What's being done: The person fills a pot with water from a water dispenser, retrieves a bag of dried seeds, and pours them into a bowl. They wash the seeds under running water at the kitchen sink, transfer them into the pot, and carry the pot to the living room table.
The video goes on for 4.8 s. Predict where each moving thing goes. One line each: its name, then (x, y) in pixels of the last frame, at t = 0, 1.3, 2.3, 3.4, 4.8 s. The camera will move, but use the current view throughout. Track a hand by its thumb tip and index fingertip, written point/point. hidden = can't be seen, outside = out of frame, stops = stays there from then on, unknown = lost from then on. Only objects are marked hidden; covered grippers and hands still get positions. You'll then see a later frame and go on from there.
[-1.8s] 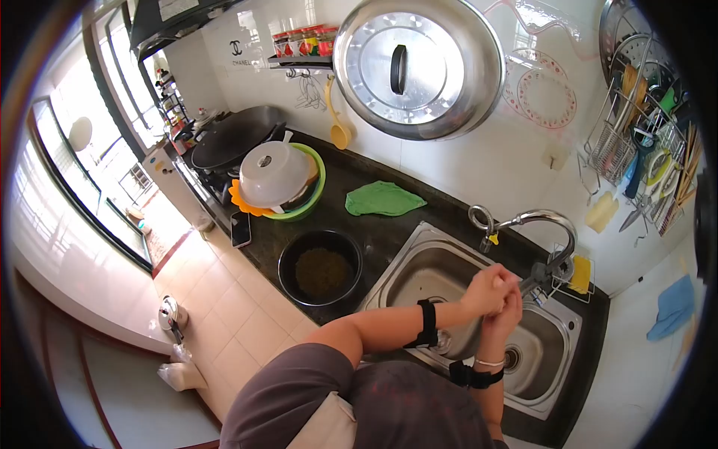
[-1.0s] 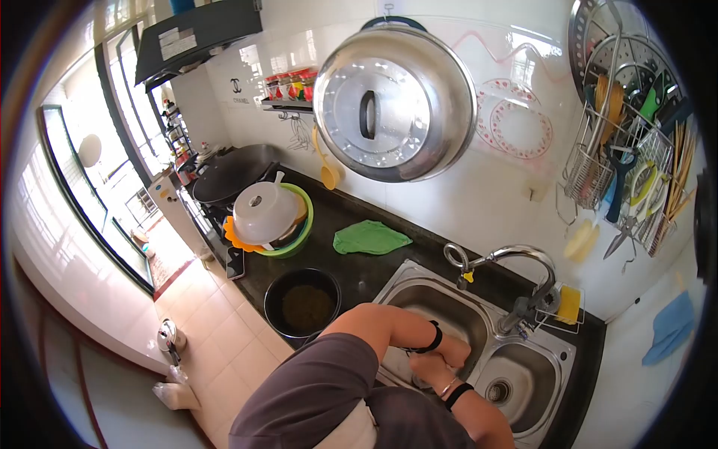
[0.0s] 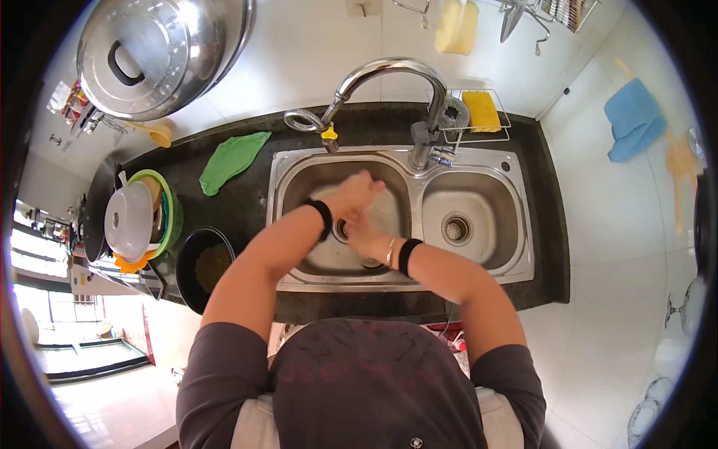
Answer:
pink cloth: (357, 216) (441, 239) (435, 238) (521, 325) (399, 235)
left hand: (378, 187)/(365, 183) (347, 162)/(353, 164) (362, 216)/(360, 215) (371, 217)/(373, 210) (417, 274)/(429, 267)
right hand: (348, 235)/(344, 228) (452, 145)/(456, 150) (445, 239)/(447, 241) (526, 323)/(554, 301) (475, 235)/(475, 234)

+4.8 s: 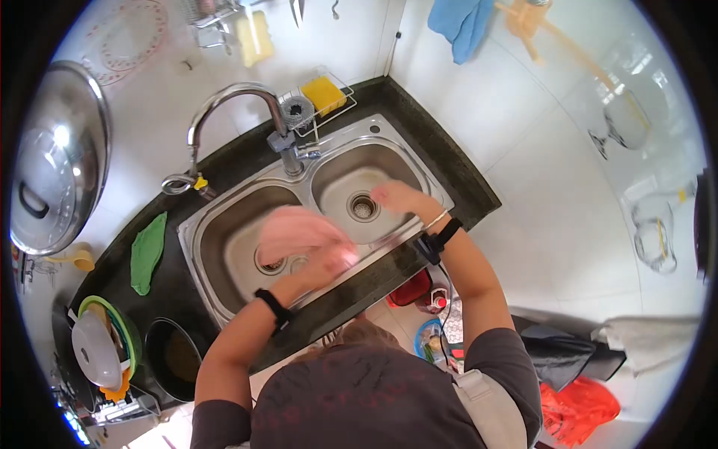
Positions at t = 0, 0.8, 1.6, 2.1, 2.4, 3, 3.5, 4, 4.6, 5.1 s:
pink cloth: (298, 235) (241, 213) (255, 191) (265, 219) (259, 218) (241, 223) (239, 206) (229, 228) (236, 223) (250, 196)
left hand: (339, 260)/(344, 249) (251, 216)/(243, 198) (241, 194)/(251, 194) (215, 208)/(222, 205) (220, 213)/(231, 208) (238, 210)/(233, 203) (234, 214)/(233, 211) (221, 210)/(222, 209) (236, 217)/(215, 200) (252, 213)/(243, 202)
right hand: (371, 199)/(372, 199) (301, 156)/(311, 162) (249, 201)/(248, 205) (223, 217)/(224, 214) (224, 213)/(225, 211) (244, 213)/(247, 207) (236, 184)/(237, 184) (247, 221)/(243, 216) (229, 220)/(218, 216) (282, 191)/(280, 192)

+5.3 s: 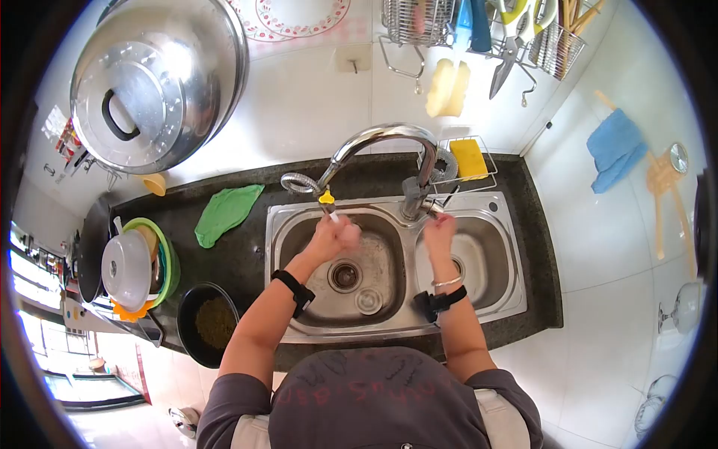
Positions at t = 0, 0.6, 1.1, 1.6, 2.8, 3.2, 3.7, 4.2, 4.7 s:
pink cloth: (347, 232) (370, 274) (344, 271) (367, 286) (350, 291) (345, 283) (341, 274) (337, 267) (356, 254)
left hand: (349, 239)/(346, 225) (361, 280)/(365, 267) (333, 260)/(343, 270) (370, 301)/(378, 283) (376, 281)/(375, 286) (365, 286)/(363, 287) (363, 290)/(361, 288) (342, 258)/(344, 256) (332, 264)/(332, 253)
right hand: (426, 218)/(432, 215) (374, 240)/(355, 247) (350, 252)/(353, 246) (359, 267)/(345, 261) (332, 315)/(330, 307) (336, 319)/(333, 313) (336, 316)/(332, 311) (336, 294)/(332, 289) (372, 243)/(365, 247)

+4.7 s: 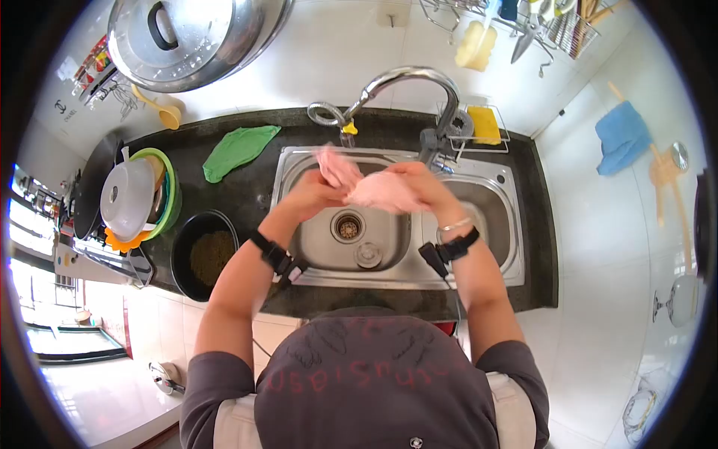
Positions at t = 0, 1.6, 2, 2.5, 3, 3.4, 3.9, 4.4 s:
pink cloth: (372, 186) (332, 234) (289, 230) (207, 221) (187, 281) (176, 336) outside outside
black inner pot with seeds: (205, 255) (205, 255) (202, 255) (174, 270) (210, 299) (180, 381) outside outside
left hand: (346, 194)/(348, 184) (319, 270)/(312, 236) (237, 278)/(225, 270) (199, 324)/(188, 323) (205, 382)/(214, 372) (228, 414)/(219, 413) outside outside
right hand: (390, 175)/(382, 180) (305, 213)/(302, 212) (272, 230)/(275, 220) (172, 207)/(172, 219) (207, 290)/(195, 294) (160, 369)/(152, 358) outside outside

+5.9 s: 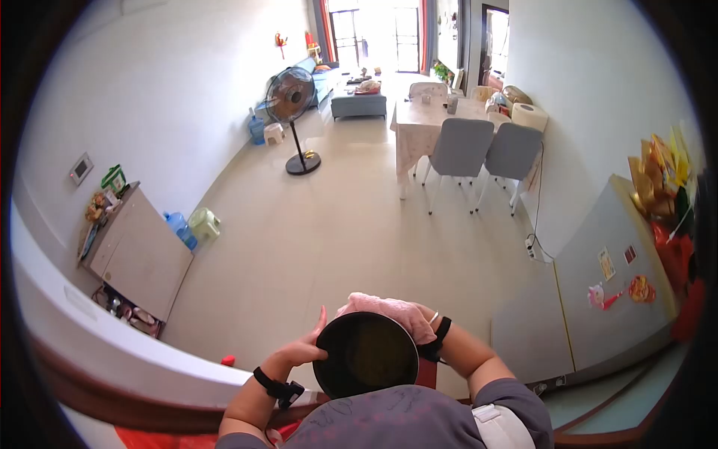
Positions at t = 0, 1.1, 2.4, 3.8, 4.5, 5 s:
pink cloth: (390, 311) (272, 150) (239, 119) (258, 109) (261, 112) (263, 119)
black inner pot with seeds: (366, 356) (245, 153) (227, 109) (259, 100) (261, 104) (266, 110)
left hand: (327, 355)/(319, 309) (239, 186)/(242, 181) (221, 119)/(221, 118) (252, 106)/(248, 107) (250, 108)/(249, 108) (245, 112)/(244, 115)
right hand: (371, 319)/(362, 322) (263, 157)/(261, 151) (236, 115)/(238, 118) (262, 106)/(261, 109) (264, 110)/(264, 112) (267, 117)/(267, 119)

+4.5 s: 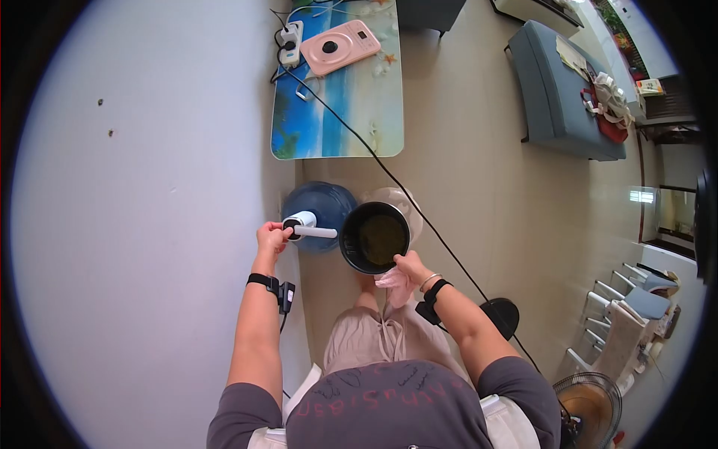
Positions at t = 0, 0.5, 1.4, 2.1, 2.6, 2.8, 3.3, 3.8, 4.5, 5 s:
pink cloth: (395, 284) (394, 270) (433, 311) outside outside outside outside outside outside outside
black inner pot with seeds: (375, 237) (388, 224) (396, 235) hidden hidden hidden hidden hidden hidden hidden
left hand: (292, 227)/(285, 226) (299, 284)/(291, 278) (326, 309)/(320, 289) (448, 425)/(459, 412) outside outside outside outside outside outside
right hand: (396, 256)/(397, 263) (402, 248)/(398, 253) (436, 307)/(433, 308) outside outside outside outside outside outside outside

